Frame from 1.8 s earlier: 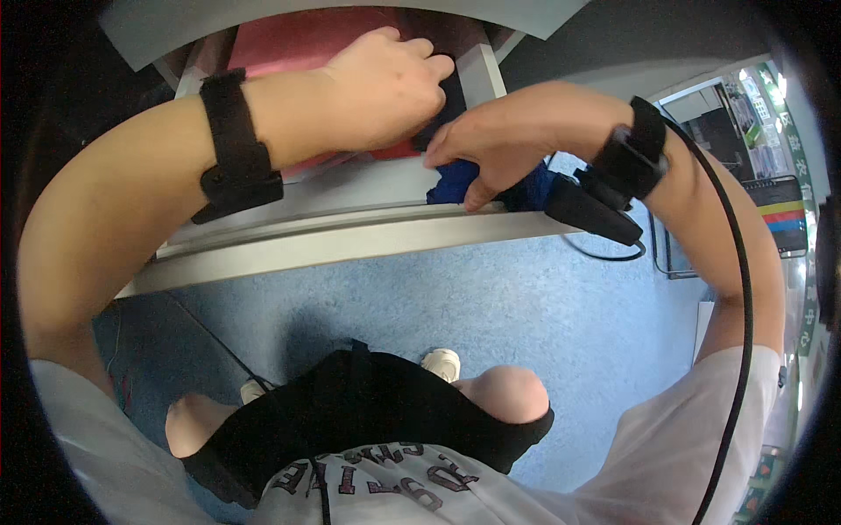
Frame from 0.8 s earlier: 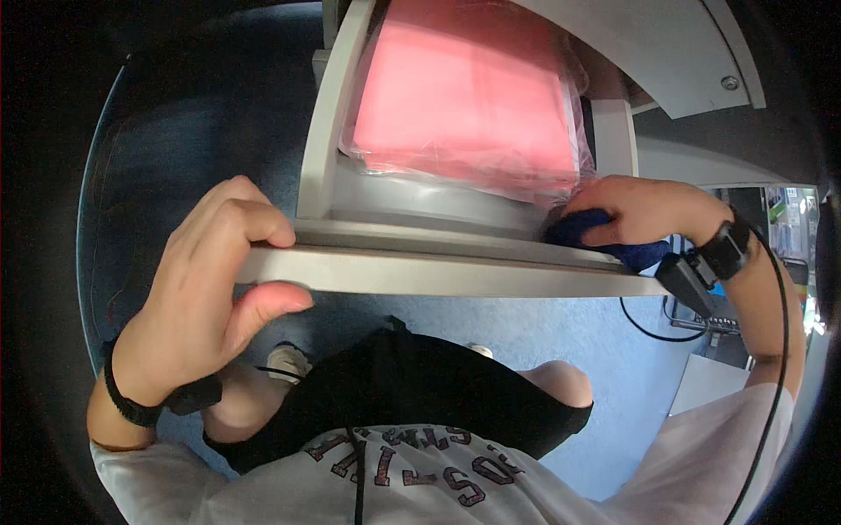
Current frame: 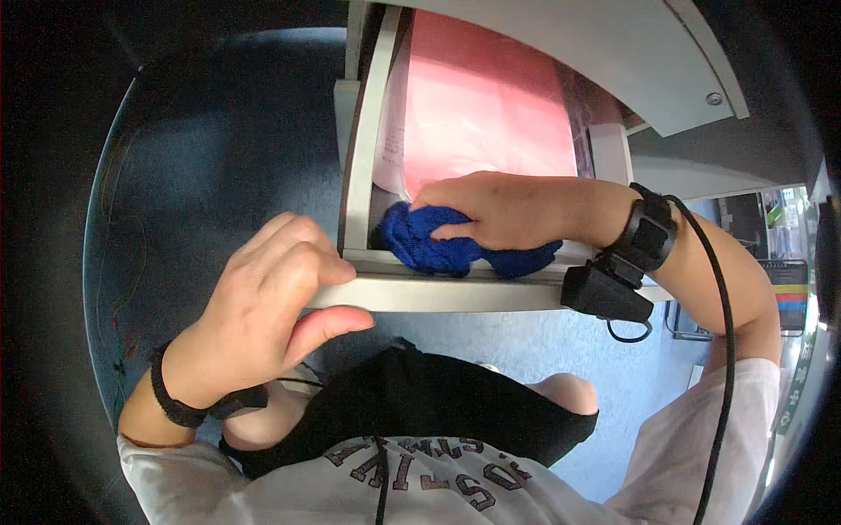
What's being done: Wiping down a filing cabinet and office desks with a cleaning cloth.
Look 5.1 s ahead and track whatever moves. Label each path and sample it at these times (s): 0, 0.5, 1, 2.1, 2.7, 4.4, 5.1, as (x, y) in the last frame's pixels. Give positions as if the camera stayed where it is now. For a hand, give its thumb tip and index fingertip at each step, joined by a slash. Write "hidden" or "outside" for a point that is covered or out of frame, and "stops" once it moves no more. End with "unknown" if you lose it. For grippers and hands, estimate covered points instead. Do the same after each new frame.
blue cleaning cloth: (440, 243) (371, 115) (344, 209) (628, 265) (561, 276) (612, 163) (615, 283)
grey drawer with pink paper: (473, 269) (481, 250) (467, 229) (467, 229) (502, 217) (518, 92) hidden
grey drawer with lock: (618, 52) (618, 52) (618, 52) (618, 52) (618, 52) (553, 11) (545, 130)
left hand: (368, 325)/(339, 275) (341, 323)/(306, 268) (337, 282)/(271, 132) (355, 298)/(369, 183) (398, 229)/(416, 194) (441, 21)/outside (294, 84)/(256, 23)
right hand: (434, 231)/(412, 206) (383, 90)/(401, 45) (354, 209)/(335, 183) (637, 301)/(649, 286) (573, 263)/(563, 253) (660, 127)/(659, 105) (660, 249)/(677, 214)

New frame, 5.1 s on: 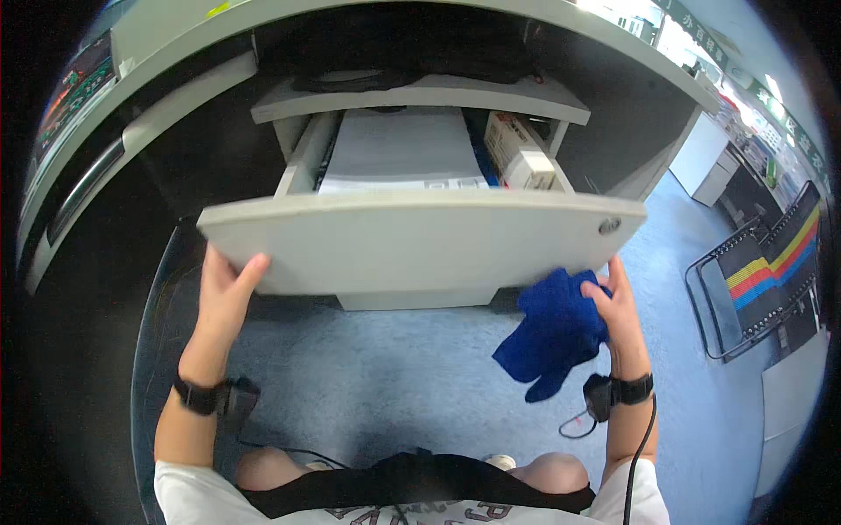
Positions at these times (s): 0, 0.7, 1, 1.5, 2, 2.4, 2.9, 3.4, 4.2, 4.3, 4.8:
blue cleaning cloth: (555, 331) (496, 275) (206, 290) (251, 245) (275, 239) (662, 299) (572, 190) (562, 177) (698, 381) (569, 436) (217, 367)
grey drawer with lock: (420, 236) (385, 287) (433, 270) (461, 285) (461, 285) (461, 285) (478, 292) (479, 309) (385, 300) stops
left hand: (263, 248)/(246, 218) (260, 325)/(258, 289) (187, 298)/(248, 268) (170, 324)/(225, 276) (173, 310)/(191, 245) (313, 325)/(295, 241) (376, 318)/(310, 259) (372, 336)/(301, 270) (379, 443)/(379, 401) (386, 463)/(414, 395) (161, 376)/(195, 333)
right hand: (583, 281)/(595, 242) (529, 283)/(540, 223) (235, 284)/(238, 242) (209, 334)/(196, 294) (291, 349)/(286, 322) (694, 285)/(691, 255) (592, 198)/(585, 172) (572, 168)/(555, 148) (750, 357)/(738, 341) (635, 413)/(595, 396) (236, 425)/(208, 406)

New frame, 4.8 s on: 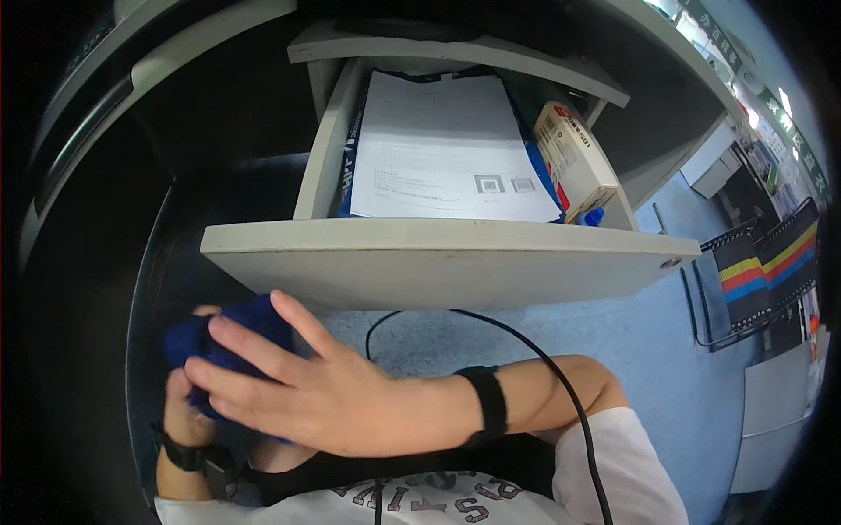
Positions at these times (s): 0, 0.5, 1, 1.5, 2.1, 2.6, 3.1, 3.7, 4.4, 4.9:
blue cleaning cloth: (234, 344) (295, 112) (351, 96) (320, 198) (347, 228) (404, 233) (437, 223) (338, 230) (344, 243) (167, 204)
grey drawer with lock: (453, 249) (453, 249) (447, 257) (430, 260) (492, 254) (517, 261) (396, 296) (512, 306) (505, 303) (504, 260)
left hand: (166, 362)/(202, 304) (278, 155)/(293, 83) (323, 104)/(334, 64) (280, 177)/(301, 187) (364, 346)/(307, 188) (370, 258)/(413, 224) (599, 276)/(599, 262) (508, 239)/(547, 204) (517, 234)/(561, 204) (168, 225)/(132, 189)
right hand: (264, 413)/(230, 395) (613, 300)/(637, 254) (590, 285)/(611, 251) (606, 279)/(620, 238) (606, 298)/(620, 226) (621, 324)/(635, 231) (636, 324)/(643, 218) (643, 308)/(660, 212) (647, 305)/(661, 206) (635, 310)/(640, 208)

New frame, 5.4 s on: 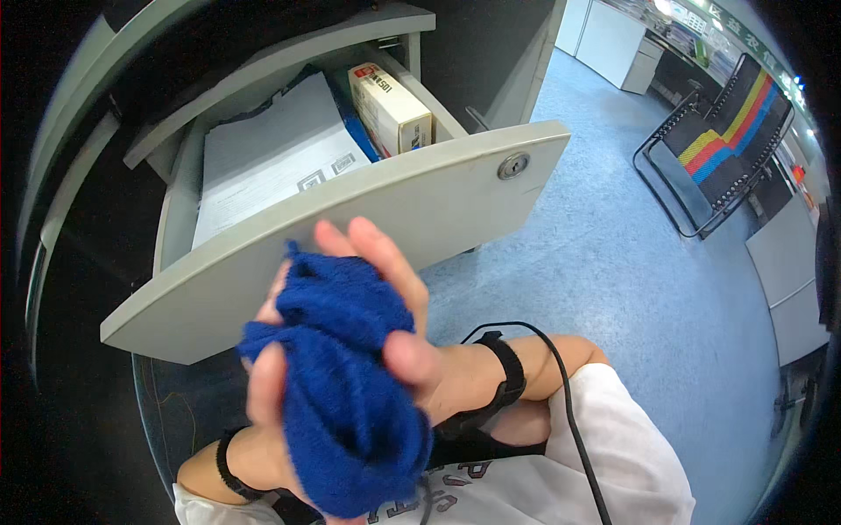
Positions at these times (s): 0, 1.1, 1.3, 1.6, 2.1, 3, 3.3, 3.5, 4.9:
blue cleaning cloth: (344, 378) (519, 203) (473, 200) (430, 156) (410, 125) outside (373, 49) (283, 104) (476, 37)
grey drawer with lock: (335, 217) (342, 228) (320, 204) (302, 154) (292, 118) (319, 126) stops
left hand: outside/(283, 340) (211, 310)/(137, 272) (187, 261)/(118, 233) (223, 233)/(212, 188) (238, 201)/(227, 149) (296, 114)/(262, 61) (291, 109)/(271, 51) (259, 137)/(254, 75) (277, 95)/(254, 54)
right hand: (370, 494)/(449, 469) (525, 158)/(551, 157) (481, 154)/(500, 148) (437, 133)/(446, 108) (416, 107)/(414, 79) outside (387, 28)/(396, 19) (280, 61)/(280, 43) (446, 3)/outside

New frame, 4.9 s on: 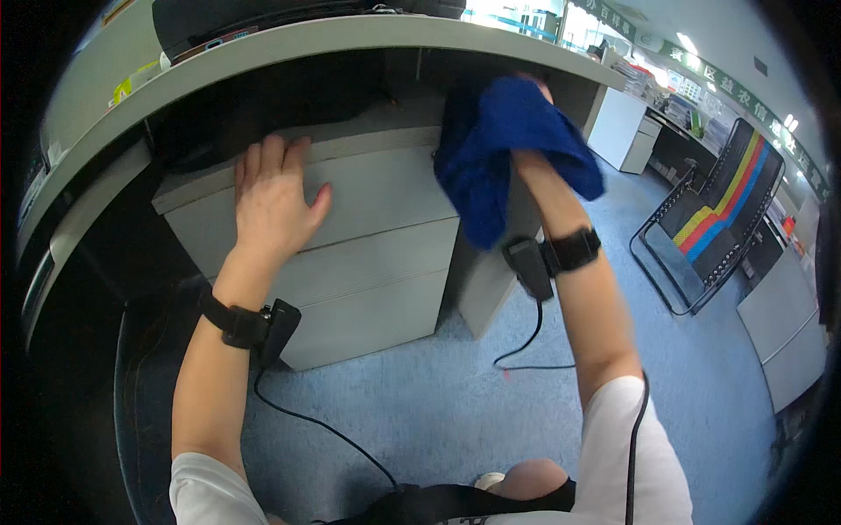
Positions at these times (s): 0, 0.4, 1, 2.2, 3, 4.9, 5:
blue cleaning cloth: (502, 144) (463, 136) (442, 143) (302, 164) (244, 210) (394, 433) (386, 437)
left hand: (319, 182)/(303, 134) (321, 179)/(305, 143) (232, 177)/(218, 140) (196, 222)/(155, 197) (198, 251)/(174, 217) outside outside
right hand: (479, 107)/(494, 77) (452, 102)/(449, 87) (461, 123)/(450, 83) (320, 138)/(277, 110) (252, 177)/(220, 165) (360, 443)/(360, 441) (354, 452)/(354, 448)

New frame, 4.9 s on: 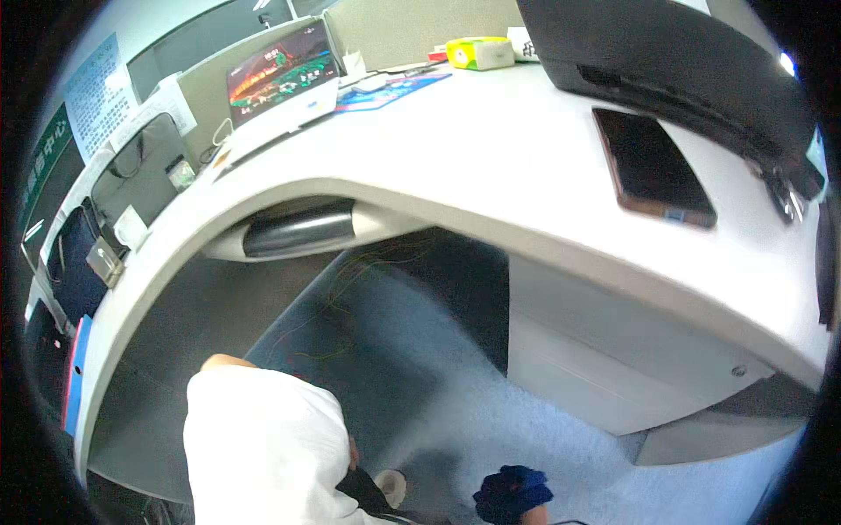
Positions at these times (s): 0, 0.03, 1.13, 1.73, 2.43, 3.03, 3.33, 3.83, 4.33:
blue cleaning cloth: (511, 495) (504, 494) outside hidden hidden hidden hidden hidden hidden
left hand: (348, 473)/(356, 475) (350, 472)/(356, 474) outside/(355, 524) outside (765, 460)/(753, 451) unknown
right hand: (486, 482)/(487, 477) (476, 485)/(479, 479) outside unknown

